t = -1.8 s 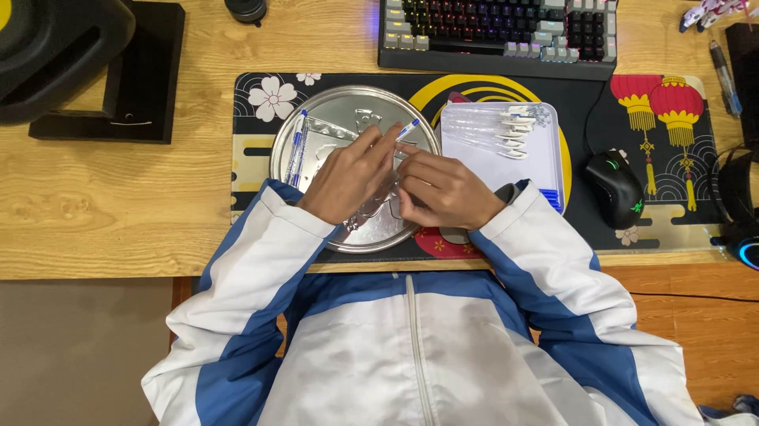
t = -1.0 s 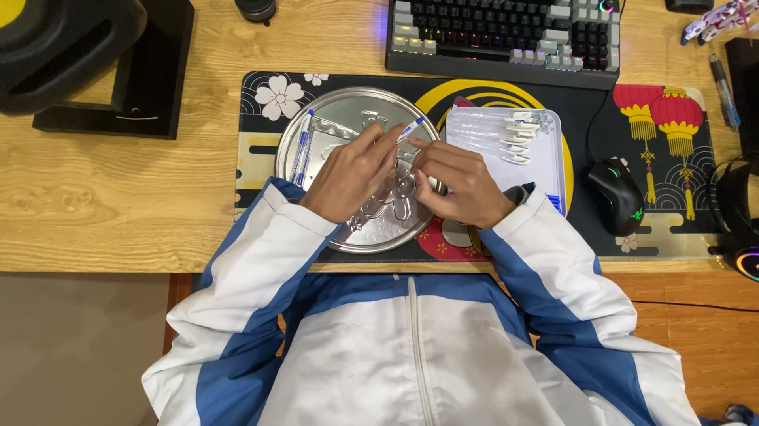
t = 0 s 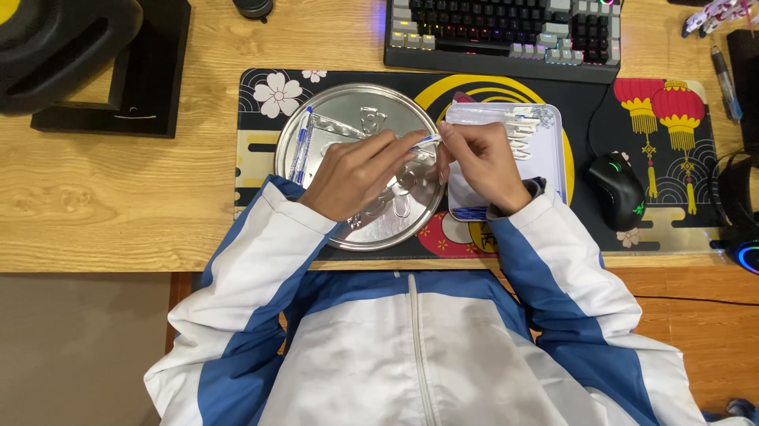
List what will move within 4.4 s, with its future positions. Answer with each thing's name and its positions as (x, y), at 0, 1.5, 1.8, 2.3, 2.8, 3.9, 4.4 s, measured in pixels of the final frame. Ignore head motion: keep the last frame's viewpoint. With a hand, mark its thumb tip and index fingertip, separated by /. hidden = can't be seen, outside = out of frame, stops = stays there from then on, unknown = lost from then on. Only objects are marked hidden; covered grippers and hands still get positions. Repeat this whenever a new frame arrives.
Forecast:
blue pen plunger: (431, 140) (547, 189) (539, 191) stops
left hand: (408, 153)/(425, 135) (404, 149)/(411, 139) (400, 149)/(412, 140) (402, 150)/(411, 141) (403, 153)/(410, 144) (403, 154)/(412, 145) (404, 160)/(408, 154)
right hand: (438, 125)/(439, 173) (570, 200)/(555, 186) (582, 221)/(566, 206) (544, 227)/(535, 216) (538, 226)/(533, 216) (544, 214)/(530, 190) (541, 207)/(532, 188)

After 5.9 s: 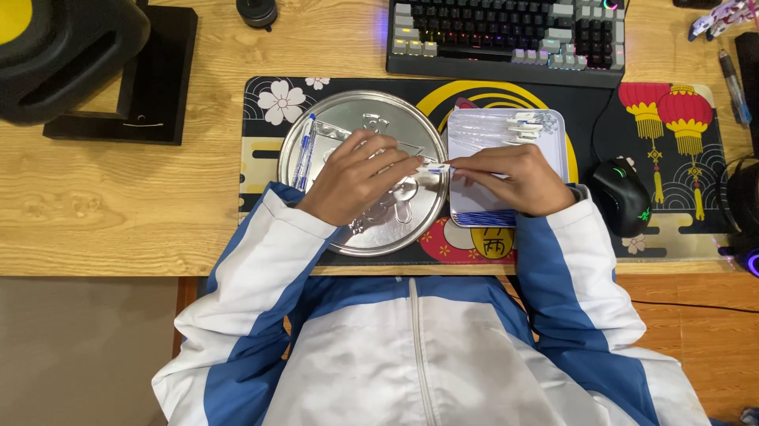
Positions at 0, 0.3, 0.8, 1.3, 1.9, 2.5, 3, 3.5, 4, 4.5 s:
clear pen barrel with white clip: (410, 170) (409, 158) (408, 149) (408, 174) (409, 177) (405, 173) (406, 173) (414, 192) (414, 188) (417, 171)
thin blue ink refill: (436, 170) (438, 157) (443, 147) (453, 168) (468, 166) (489, 196) (484, 217) hidden hidden hidden
left hand: (408, 167)/(417, 163) (408, 162)/(418, 152) (407, 156)/(413, 145) (419, 180)/(430, 157) (407, 182)/(425, 166) (402, 178)/(420, 161) (400, 177)/(420, 162) (409, 195)/(423, 187) (410, 192)/(425, 180) (419, 180)/(426, 161)
right hand: (464, 173)/(449, 166) (471, 163)/(452, 155) (487, 153)/(467, 147) (469, 173)/(448, 166) (476, 172)/(457, 161) (480, 205)/(476, 199) (474, 219)/(468, 212) (436, 195)/(430, 182) (435, 194)/(432, 178) (562, 115)/(560, 110)

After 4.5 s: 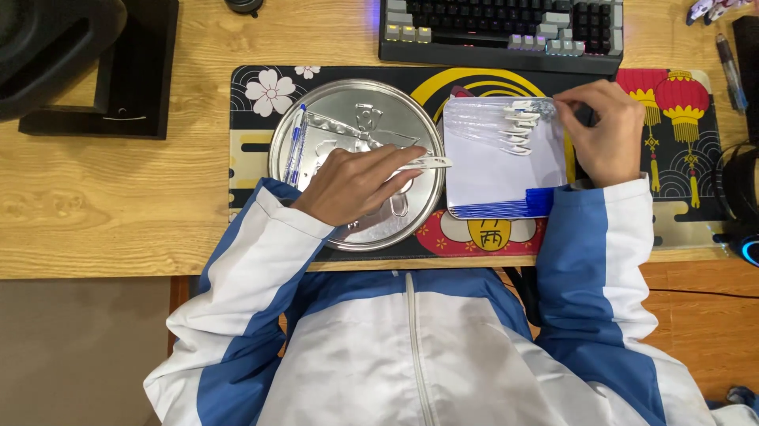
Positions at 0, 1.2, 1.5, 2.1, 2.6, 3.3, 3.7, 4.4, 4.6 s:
clear pen barrel with white clip: (410, 163) (413, 158) (419, 160) (485, 98) (493, 101) stops
left hand: (413, 172)/(420, 153) (405, 173)/(408, 169) (407, 169)/(419, 156) (409, 156)/(426, 120) (405, 157)/(425, 124) (397, 159)/(411, 147) (356, 138)/(344, 110) (315, 121)/(289, 123) (304, 122)/(288, 124)
right hand: (558, 103)/(556, 98) (415, 167)/(412, 156) (427, 164)/(425, 156) (516, 99)/(513, 91) (523, 105)/(520, 98) (512, 98)/(513, 92) (438, 146)/(435, 145) (474, 150)/(449, 154) (495, 142)/(472, 162)

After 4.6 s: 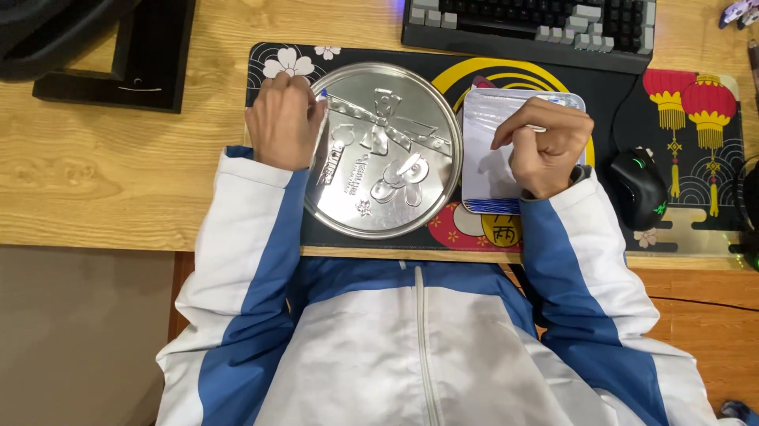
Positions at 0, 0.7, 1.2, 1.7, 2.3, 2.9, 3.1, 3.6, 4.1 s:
clear pen barrel with white clip: hidden (337, 131) (391, 121) (428, 137) (444, 148) (422, 119) (433, 123) stops
blue pen plunger: hidden hidden (427, 110) (461, 135) (474, 143) (452, 98) (460, 103) (456, 105) (451, 103)
left hand: (322, 103)/(306, 105) (355, 138)/(341, 133) (402, 129)/(396, 116) (414, 146)/(419, 132) (455, 152)/(451, 137) (428, 124)/(445, 97) (432, 130)/(451, 104) (428, 133)/(449, 103) (421, 137)/(443, 101)
right hand: (522, 133)/(495, 153) (502, 119)/(509, 168) (442, 139)/(435, 111) (462, 131)/(449, 124) (465, 122)/(448, 107) (447, 152)/(450, 168) (450, 151)/(460, 171) (450, 152)/(462, 174) (438, 158)/(455, 176)

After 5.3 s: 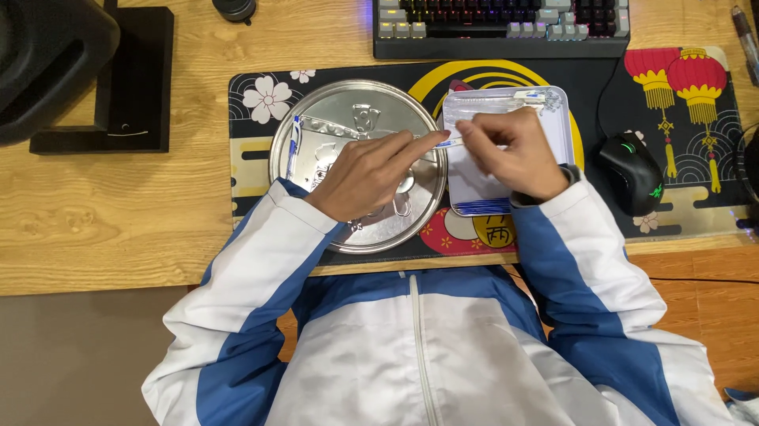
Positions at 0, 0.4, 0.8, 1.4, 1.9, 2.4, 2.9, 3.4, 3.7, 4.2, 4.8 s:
blue pen plunger: (453, 142) (558, 132) (568, 164) (563, 166) (546, 153) (534, 161) (540, 159) (551, 173) (556, 180) stops
left hand: (405, 156)/(442, 131) (380, 158)/(432, 135) (392, 154)/(434, 128) (388, 157)/(435, 131) (393, 158)/(435, 131) (396, 158)/(436, 132) stops
right hand: (456, 125)/(475, 164) (577, 136)/(575, 132) (587, 186)/(586, 172) (568, 163)/(557, 150) (562, 147)/(558, 132) (550, 177)/(543, 154) (547, 169)/(541, 154) (550, 183)/(544, 171) (552, 189)/(541, 180) (553, 191)/(539, 182) (559, 189)/(548, 174)

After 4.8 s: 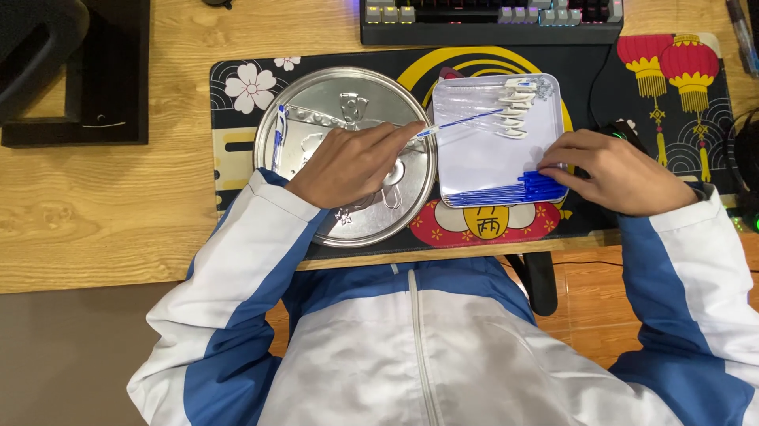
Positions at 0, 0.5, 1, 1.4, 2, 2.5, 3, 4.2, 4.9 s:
thin blue ink refill: (463, 120) (462, 121) (462, 122) (462, 122) (462, 121) (459, 121) (464, 131) (478, 161) (483, 193)
right hand: (549, 180)/(538, 165) (540, 206)/(519, 182) (536, 211)/(514, 180) (538, 211)/(523, 181) (542, 203)/(525, 169) (488, 145)/(490, 101) (479, 138)/(464, 132) (478, 169)/(473, 162) (469, 195)/(463, 190)

